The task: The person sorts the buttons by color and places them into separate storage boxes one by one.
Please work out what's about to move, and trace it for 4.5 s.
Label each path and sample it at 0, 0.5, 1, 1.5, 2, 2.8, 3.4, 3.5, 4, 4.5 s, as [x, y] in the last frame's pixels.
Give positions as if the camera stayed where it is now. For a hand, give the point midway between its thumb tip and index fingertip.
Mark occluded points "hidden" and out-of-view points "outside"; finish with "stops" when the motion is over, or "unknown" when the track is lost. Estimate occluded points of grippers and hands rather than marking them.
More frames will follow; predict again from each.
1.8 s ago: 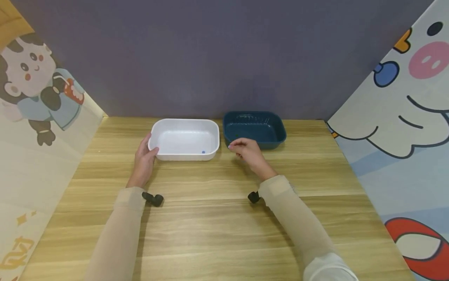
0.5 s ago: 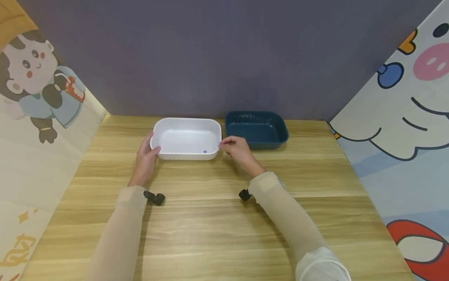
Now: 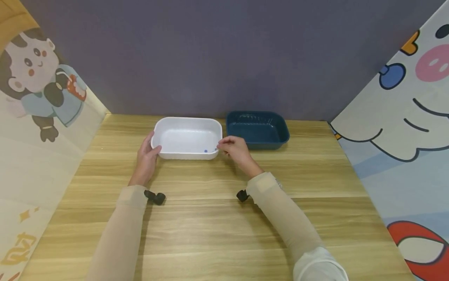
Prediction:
small blue button: [215, 149] [209, 141] stops
right hand: [219, 145] [228, 147] [244, 150] [254, 156] [251, 158] [255, 159] [256, 160] [257, 160] [257, 158] [251, 155]

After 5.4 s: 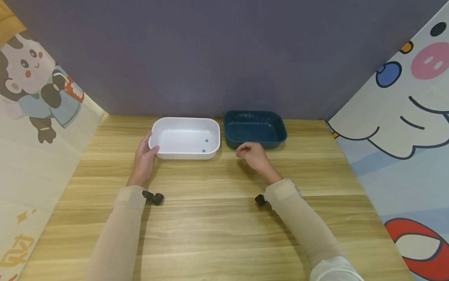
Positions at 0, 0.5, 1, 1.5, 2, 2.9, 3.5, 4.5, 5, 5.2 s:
small blue button: [237, 154] [234, 152] [230, 151] [222, 148] [216, 147] [206, 149] stops
right hand: [238, 153] [235, 151] [230, 150] [224, 148] [219, 146] [234, 146] [248, 150] [250, 159] stops

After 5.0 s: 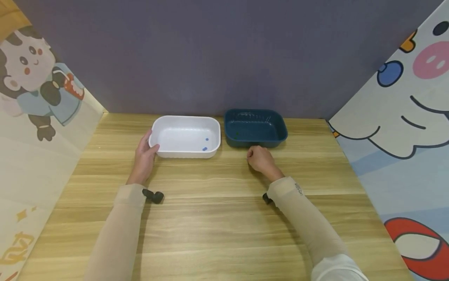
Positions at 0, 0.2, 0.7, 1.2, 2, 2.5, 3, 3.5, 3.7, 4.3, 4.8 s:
small blue button: [247, 159] [246, 159] [241, 156] [237, 154] [222, 145] [214, 142] [208, 147] stops
right hand: [251, 159] [249, 158] [241, 156] [238, 152] [224, 143] [218, 140] [224, 140] [229, 145] [229, 145] [230, 147] [233, 151]

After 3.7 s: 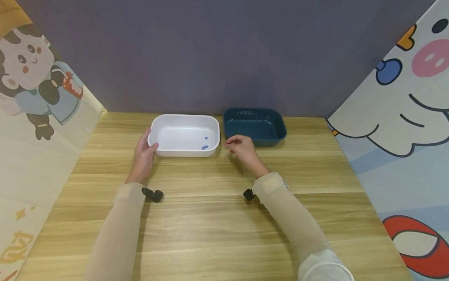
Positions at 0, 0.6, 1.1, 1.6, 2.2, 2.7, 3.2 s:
left hand: [153, 136] [153, 136] [153, 137] [153, 136] [152, 135] [161, 141] [160, 141]
right hand: [227, 144] [229, 146] [231, 150] [234, 155] [236, 155] [222, 147] [216, 149]

